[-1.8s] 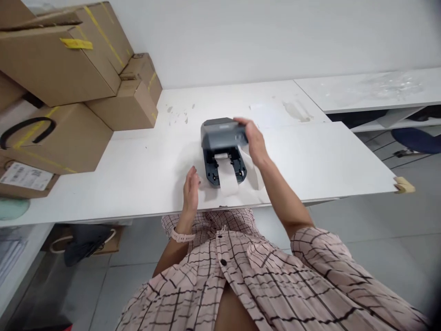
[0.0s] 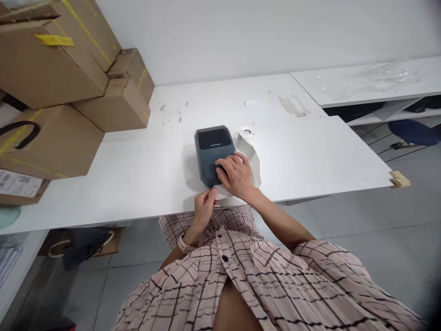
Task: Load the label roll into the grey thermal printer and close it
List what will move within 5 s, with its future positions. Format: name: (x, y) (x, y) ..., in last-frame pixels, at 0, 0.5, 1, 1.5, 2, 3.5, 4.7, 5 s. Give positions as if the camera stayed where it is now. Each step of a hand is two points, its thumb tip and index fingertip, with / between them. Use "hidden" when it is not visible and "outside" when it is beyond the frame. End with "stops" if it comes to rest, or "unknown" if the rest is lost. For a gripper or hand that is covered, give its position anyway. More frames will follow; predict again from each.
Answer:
grey thermal printer with hinged lid: (215, 155) (217, 150) (211, 132) stops
large white label roll: (245, 137) (245, 137) (245, 137) (245, 137) (245, 137) (246, 124) (214, 150) (214, 150)
small white label roll: (215, 156) (215, 156) (215, 156) (216, 157) (216, 157) (259, 149) stops
left hand: (218, 187)/(217, 200) (202, 164)/(195, 157) (207, 156)/(200, 150) (204, 156)/(195, 145) (201, 157)/(196, 146) stops
right hand: (219, 168)/(213, 165) (253, 138)/(249, 120) (214, 122)/(209, 113) (217, 152)/(212, 157) (215, 159)/(207, 156) (245, 126)/(244, 116) (215, 187)/(210, 174) (215, 187)/(209, 174)

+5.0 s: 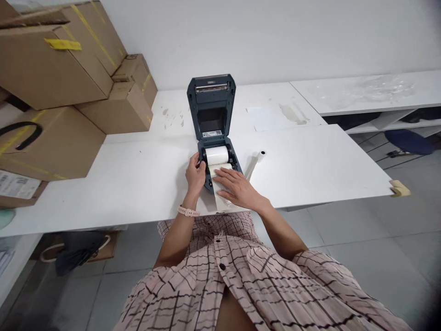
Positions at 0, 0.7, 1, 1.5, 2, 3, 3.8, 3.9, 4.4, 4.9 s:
grey thermal printer with hinged lid: (214, 137) (214, 137) (214, 137) (214, 137) (214, 137) (216, 138) (219, 158) (219, 159) (219, 159) (219, 163)
left hand: (203, 162)/(200, 152) (203, 162)/(199, 153) (204, 161)/(199, 154) (205, 161)/(199, 154) (205, 161)/(199, 154) (217, 183)/(201, 168) (210, 176)/(196, 166) (212, 176)/(200, 166) (218, 195)/(211, 191) unknown
right hand: (217, 193)/(211, 179) (217, 193)/(211, 179) (217, 193)/(212, 179) (217, 193)/(212, 179) (217, 195)/(212, 179) (245, 84)/(225, 95) (234, 170)/(239, 157) (234, 169)/(239, 157) (236, 169)/(240, 158) (232, 174)/(233, 154)

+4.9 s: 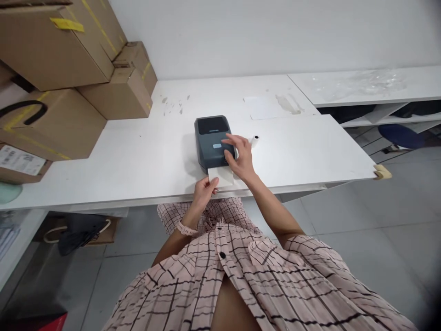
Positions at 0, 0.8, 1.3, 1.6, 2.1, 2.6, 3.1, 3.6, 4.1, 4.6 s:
grey thermal printer with hinged lid: (214, 143) (215, 140) (213, 119) stops
large white label roll: (213, 138) (213, 138) (213, 138) (213, 138) (210, 138) (239, 110) (236, 125) stops
small white label roll: (255, 140) (255, 140) (255, 140) (255, 140) (255, 140) (255, 140) (255, 140) (254, 142) (212, 145) (213, 144)
right hand: (225, 151)/(226, 132) (233, 156)/(237, 144) (226, 100)/(236, 76) (217, 75)/(226, 52) (210, 147)/(201, 131) (238, 123)/(233, 92) (235, 129)/(236, 113) (252, 144)/(246, 139) (212, 145)/(205, 140) (215, 171)/(214, 156)

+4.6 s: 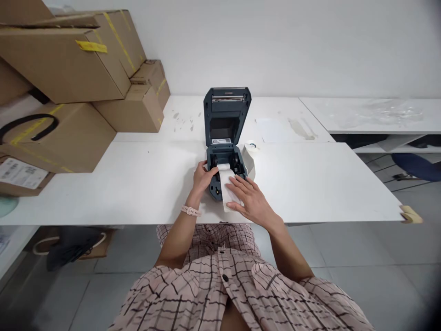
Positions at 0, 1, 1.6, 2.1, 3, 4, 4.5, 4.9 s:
grey thermal printer with hinged lid: (225, 144) (225, 144) (227, 145) (228, 167) (226, 168) (230, 169) (229, 163) (226, 146)
left hand: (216, 167)/(209, 162) (220, 171)/(206, 162) (228, 199)/(211, 179) (223, 180)/(208, 165) (222, 199)/(219, 204) (203, 193)/(205, 194) (216, 166)/(209, 156) (218, 167)/(209, 151)
right hand: (227, 203)/(226, 184) (232, 210)/(227, 189) (260, 91)/(243, 91) (242, 178)/(246, 159) (241, 178)/(247, 162) (239, 190)/(242, 172) (259, 145)/(254, 116) (235, 105)/(238, 79)

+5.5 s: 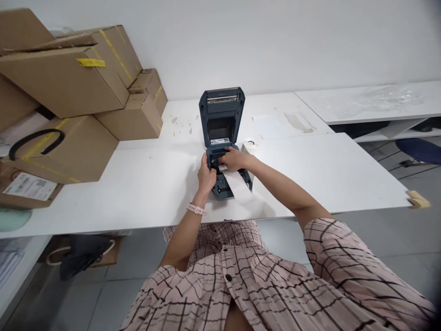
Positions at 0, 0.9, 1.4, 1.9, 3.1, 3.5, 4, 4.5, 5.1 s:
grey thermal printer with hinged lid: (223, 143) (223, 143) (223, 143) (223, 143) (223, 143) (223, 143) (223, 143) (227, 148) (227, 166)
large white label roll: (249, 147) (249, 147) (249, 147) (247, 145) (225, 162) stops
small white label roll: (224, 167) (276, 176) (271, 160) stops
right hand: (225, 165)/(222, 168) (277, 181)/(265, 172) (272, 165)/(266, 153) (248, 149)/(245, 140) (226, 203)/(223, 186) (223, 205)/(221, 186) (236, 163)/(230, 152) (257, 108)/(237, 110) (246, 180)/(237, 177)

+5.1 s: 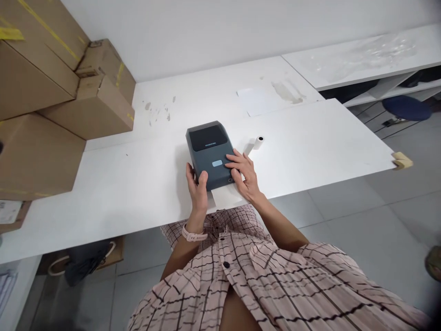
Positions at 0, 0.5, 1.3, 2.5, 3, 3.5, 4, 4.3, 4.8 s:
grey thermal printer with hinged lid: (212, 155) (213, 155) (211, 155) (208, 136) (203, 130) stops
large white label roll: (209, 150) (209, 150) (209, 150) (209, 150) (209, 150) (207, 152) (240, 118) (236, 129) (237, 131)
left hand: (203, 169)/(187, 160) (202, 182)/(185, 170) (220, 196)/(218, 207) (188, 152)/(181, 141) (198, 160)/(192, 151) stops
right hand: (233, 169)/(223, 167) (235, 172)/(224, 166) (220, 176)/(217, 171) (221, 121)/(231, 86) (201, 97)/(206, 61) (210, 160)/(188, 142) (240, 127)/(235, 89) (236, 134)/(233, 112) (261, 153)/(256, 143)

